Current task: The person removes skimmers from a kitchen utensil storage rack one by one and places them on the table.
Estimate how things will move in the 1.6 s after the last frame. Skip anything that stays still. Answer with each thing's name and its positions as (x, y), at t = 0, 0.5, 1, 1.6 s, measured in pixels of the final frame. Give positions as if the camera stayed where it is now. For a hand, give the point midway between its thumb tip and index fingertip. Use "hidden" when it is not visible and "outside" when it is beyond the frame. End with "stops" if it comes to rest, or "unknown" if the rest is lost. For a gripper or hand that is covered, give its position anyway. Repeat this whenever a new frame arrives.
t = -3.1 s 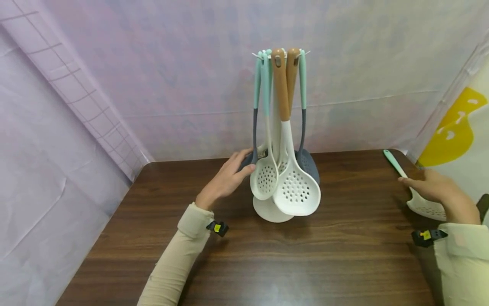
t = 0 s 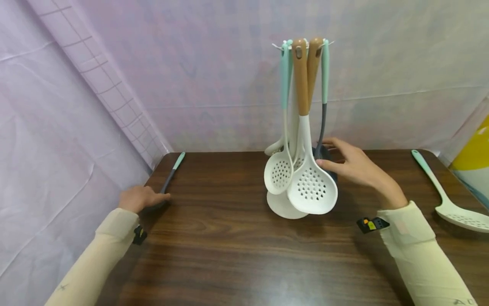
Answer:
left hand: (159, 196) (161, 195) (165, 194) (172, 179)

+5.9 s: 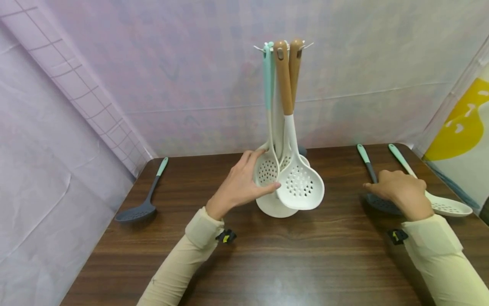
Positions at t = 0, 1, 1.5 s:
small white skimmer with mint handle: (270, 139) (246, 140) (198, 153)
left hand: (271, 165) (247, 167) (205, 178)
right hand: (370, 183) (337, 161) (318, 155)

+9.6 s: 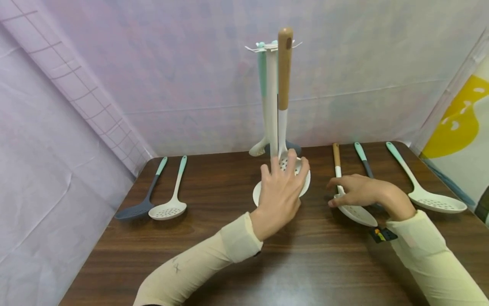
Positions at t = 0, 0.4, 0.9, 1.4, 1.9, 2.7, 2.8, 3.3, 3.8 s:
smaller white skimmer with wooden handle: (282, 139) (248, 151) (218, 175) (205, 188) (203, 184) (203, 176) stops
dark gray slotted turner with mint handle: (290, 146) (290, 146) (290, 146) (290, 146) (290, 146) (283, 126) (283, 126) (287, 124) (294, 125)
left hand: (296, 176) (274, 191) (231, 216) (214, 222) (208, 212) (219, 204) (222, 202) (238, 184) (244, 166)
right hand: (323, 195) (321, 190) (315, 177) (293, 152) (288, 149) (294, 154) (294, 154) (297, 151) (304, 150)

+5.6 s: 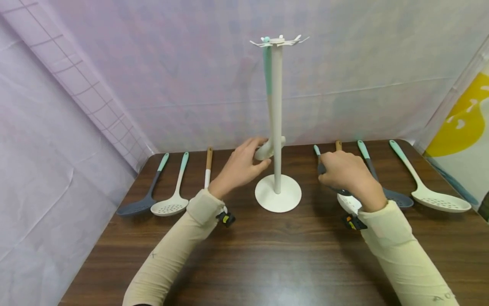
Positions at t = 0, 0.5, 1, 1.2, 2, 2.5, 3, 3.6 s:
dark gray slotted turner with mint handle: (321, 167) (312, 165) (310, 170) (305, 174) stops
white slotted spoon with mint handle: (270, 126) (270, 126) (270, 126) (270, 126) (268, 126) (265, 122) (252, 150) (242, 176)
left hand: (267, 150) (267, 150) (267, 151) (268, 151) (262, 154) (257, 150) (246, 179) (239, 196)
right hand: (321, 175) (302, 191) (299, 203) (297, 207) (301, 185) (304, 182) (309, 183) (310, 183)

